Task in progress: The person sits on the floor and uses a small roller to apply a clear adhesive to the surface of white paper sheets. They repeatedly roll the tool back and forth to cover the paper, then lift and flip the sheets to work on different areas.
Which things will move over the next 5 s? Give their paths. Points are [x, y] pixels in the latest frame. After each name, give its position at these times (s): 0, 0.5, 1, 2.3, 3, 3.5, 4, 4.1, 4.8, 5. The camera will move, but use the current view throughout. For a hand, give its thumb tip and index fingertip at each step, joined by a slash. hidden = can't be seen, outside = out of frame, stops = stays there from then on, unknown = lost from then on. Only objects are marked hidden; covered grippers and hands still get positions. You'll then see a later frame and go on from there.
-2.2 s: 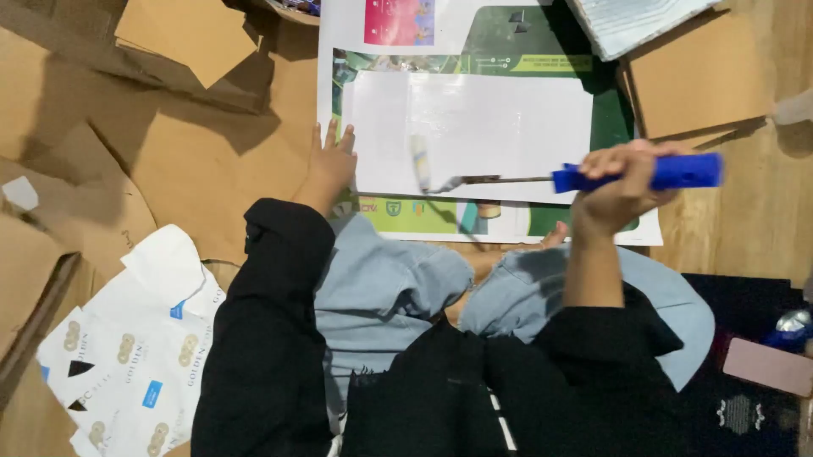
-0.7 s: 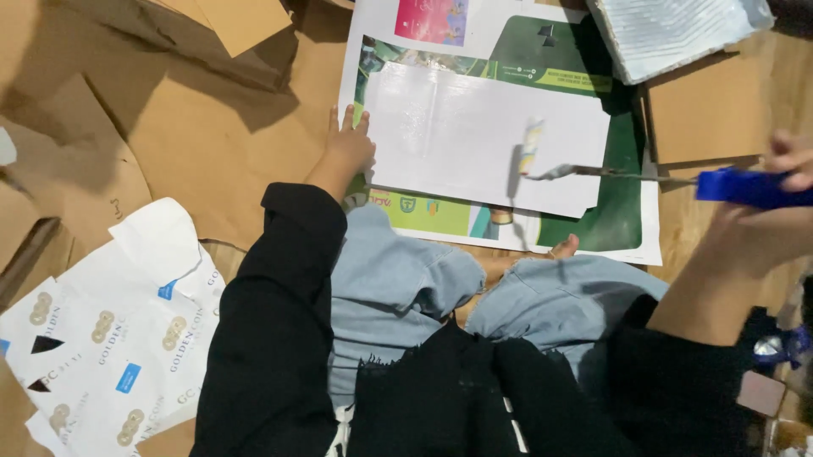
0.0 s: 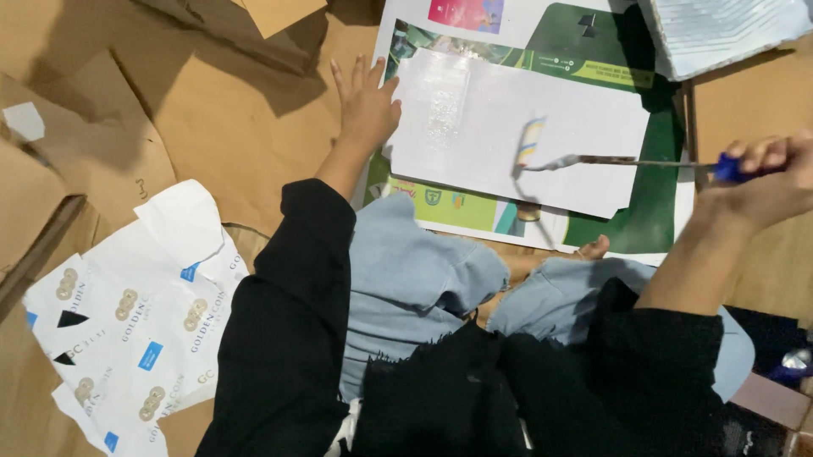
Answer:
small paint roller with blue handle: [661, 164] [552, 143] [541, 164] [521, 110] [538, 103] [661, 188] [661, 213] [666, 218] [757, 237] [705, 246]
left hand: [399, 102]/[398, 80] [394, 93]/[391, 71] [400, 89]/[397, 64] [392, 33]/[400, 21] [402, 58]/[405, 47] [400, 91]/[395, 62] [425, 110]/[428, 82] [422, 109]/[426, 82] [384, 119]/[384, 111] [382, 127]/[374, 107]
right hand: [794, 134]/[776, 164] [584, 107]/[612, 115] [573, 134]/[600, 141] [554, 72]/[569, 84] [571, 68]/[591, 80] [772, 158]/[763, 190] [718, 193]/[752, 199] [724, 198]/[762, 206] [801, 235]/outside [753, 258]/[790, 270]

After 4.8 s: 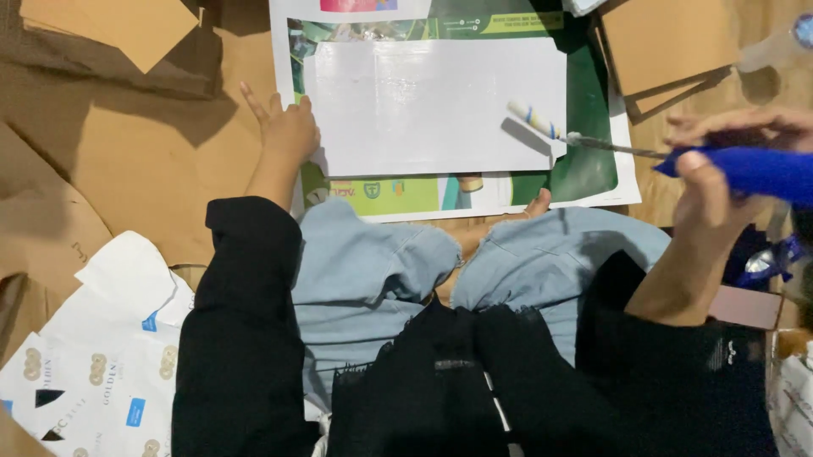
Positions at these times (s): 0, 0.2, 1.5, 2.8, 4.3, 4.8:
small paint roller with blue handle: [661, 157] [612, 172] [446, 108] [325, 69] hidden [651, 19]
left hand: [303, 121]/[303, 113] [305, 129]/[292, 111] [317, 110]/[299, 102] [303, 116]/[298, 110] [179, 82]/[189, 92] [130, 70]/[143, 83]
right hand: [700, 145]/[746, 132] [658, 179]/[691, 184] [484, 161]/[492, 173] [431, 144]/[434, 152] unknown

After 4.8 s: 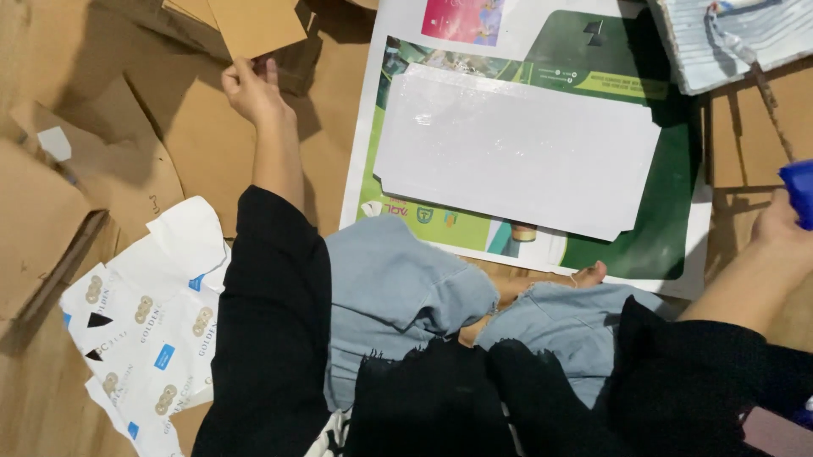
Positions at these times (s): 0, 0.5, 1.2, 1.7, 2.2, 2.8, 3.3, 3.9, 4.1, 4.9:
small paint roller with blue handle: [772, 114] outside stops
white paper sheet with notched corners: [517, 152] [517, 152] [517, 152] [517, 152] [517, 152] [520, 158] [532, 156] outside outside [421, 9]
brown rectangular cardboard piece: [258, 24] [688, 136] [611, 173] [608, 170] [681, 140] [799, 247] [787, 213] [762, 214] [744, 201] [569, 133]
left hand: [239, 59]/[246, 73] [610, 179]/[589, 187] [555, 220]/[569, 200] [554, 217]/[567, 194] [492, 123]/[473, 91] [397, 125]/[384, 125] [404, 119]/[409, 98] outside outside [520, 170]/[521, 153]
right hand: [786, 184]/[801, 188] [697, 151]/[758, 131] [617, 187]/[653, 163] [613, 184]/[651, 158] [685, 166]/[731, 145] outside [788, 237]/outside [777, 232]/outside [762, 222]/[797, 208] [599, 213]/[621, 176]

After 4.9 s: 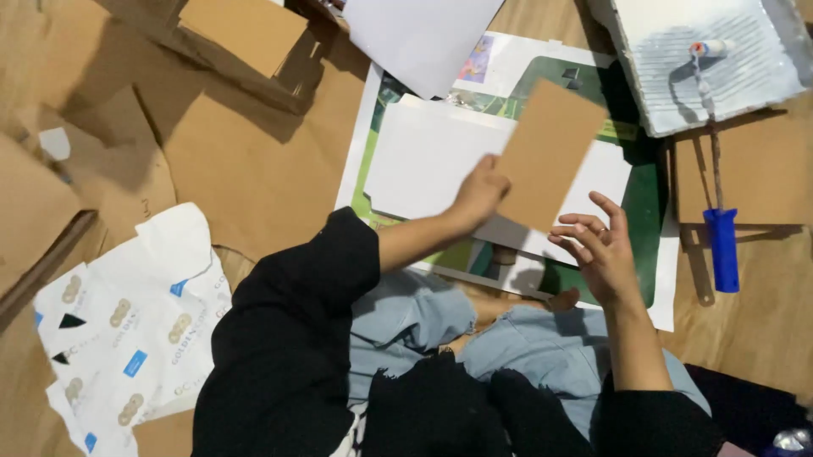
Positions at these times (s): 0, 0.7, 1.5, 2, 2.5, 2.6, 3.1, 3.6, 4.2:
small paint roller with blue handle: [716, 171] [716, 171] [743, 169] [790, 159] [671, 98] [691, 90] [674, 121] [645, 146] [656, 147]
brown rectangular cardboard piece: [549, 155] [237, 27] stops
left hand: [503, 186]/[505, 171] [347, 123]/[300, 117] [388, 180]/[383, 174] [389, 179]/[381, 169] [396, 190]/[386, 174] [398, 195]/[385, 176] [402, 197]/[387, 172] [394, 194]/[389, 165] [394, 191]/[388, 167]
right hand: [574, 228]/[595, 196] [728, 233]/[679, 249] [796, 250]/[752, 242] outside [641, 145]/[654, 128] [696, 134]/[698, 122] [668, 166]/[680, 157] [614, 183]/[635, 175] [608, 188]/[620, 176]

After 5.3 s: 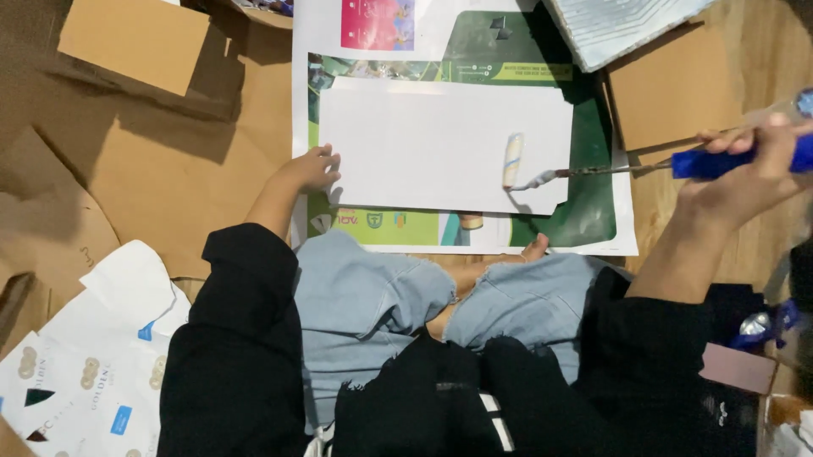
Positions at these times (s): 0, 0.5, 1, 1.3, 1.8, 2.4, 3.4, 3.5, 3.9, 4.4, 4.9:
small paint roller with blue handle: [654, 166] [641, 160] [454, 73] [461, 52] [650, 93] [669, 184] [633, 199] [670, 191] [725, 220] [634, 178] [621, 172]
left hand: [338, 171]/[338, 157] [332, 160]/[332, 156] [294, 114]/[304, 134] [267, 105]/[297, 112] [329, 128]/[330, 156] [345, 154]/[334, 155] [347, 160]/[327, 144] [345, 162]/[326, 147] [340, 158]/[323, 147] [342, 161]/[324, 145] [341, 171]/[324, 158]
right hand: [768, 120]/[758, 140] [742, 131]/[738, 140] [500, 22]/[516, 23] outside [790, 41]/[780, 44] [809, 152]/[789, 176] [698, 162]/[703, 178] [767, 147]/[754, 170] outside/[807, 250] [669, 178]/[684, 187] [650, 162]/[651, 181]

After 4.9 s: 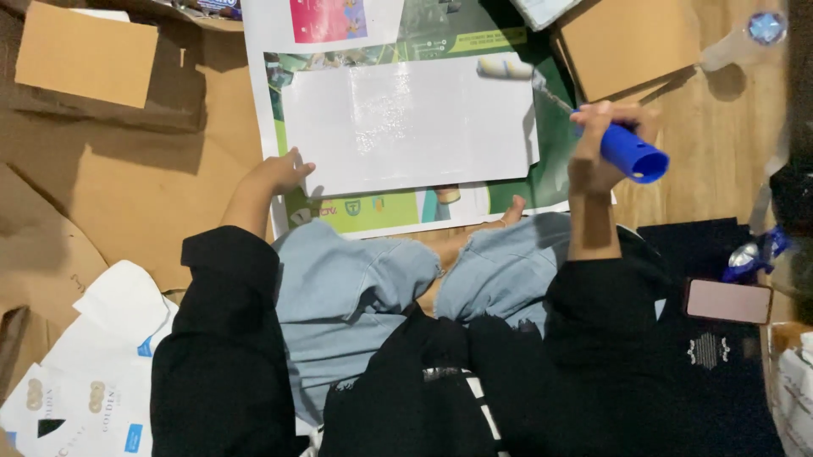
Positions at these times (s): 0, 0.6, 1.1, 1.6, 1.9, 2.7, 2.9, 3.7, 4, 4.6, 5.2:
small paint roller with blue handle: [572, 112] [583, 145] [662, 158] [654, 156] [646, 146] [614, 149] [596, 143] [456, 125] [383, 154] [498, 148] [474, 154]
left hand: [312, 164]/[295, 155] [310, 161]/[294, 148] [300, 157]/[288, 152] [303, 160]/[292, 159] [302, 159]/[291, 162] [297, 148]/[259, 126] [287, 144]/[252, 133] [239, 89]/[226, 88] [262, 80]/[243, 67] [254, 87]/[235, 76] [240, 87]/[220, 75]
right hand: [598, 96]/[601, 115] [599, 133]/[625, 124] [747, 110]/[758, 128] [775, 100]/[747, 138] [741, 92]/[745, 115] [712, 84]/[714, 93] [704, 102]/[685, 121] [487, 77]/[495, 101] [406, 121]/[417, 133] [552, 111]/[555, 134] [514, 146]/[525, 146]

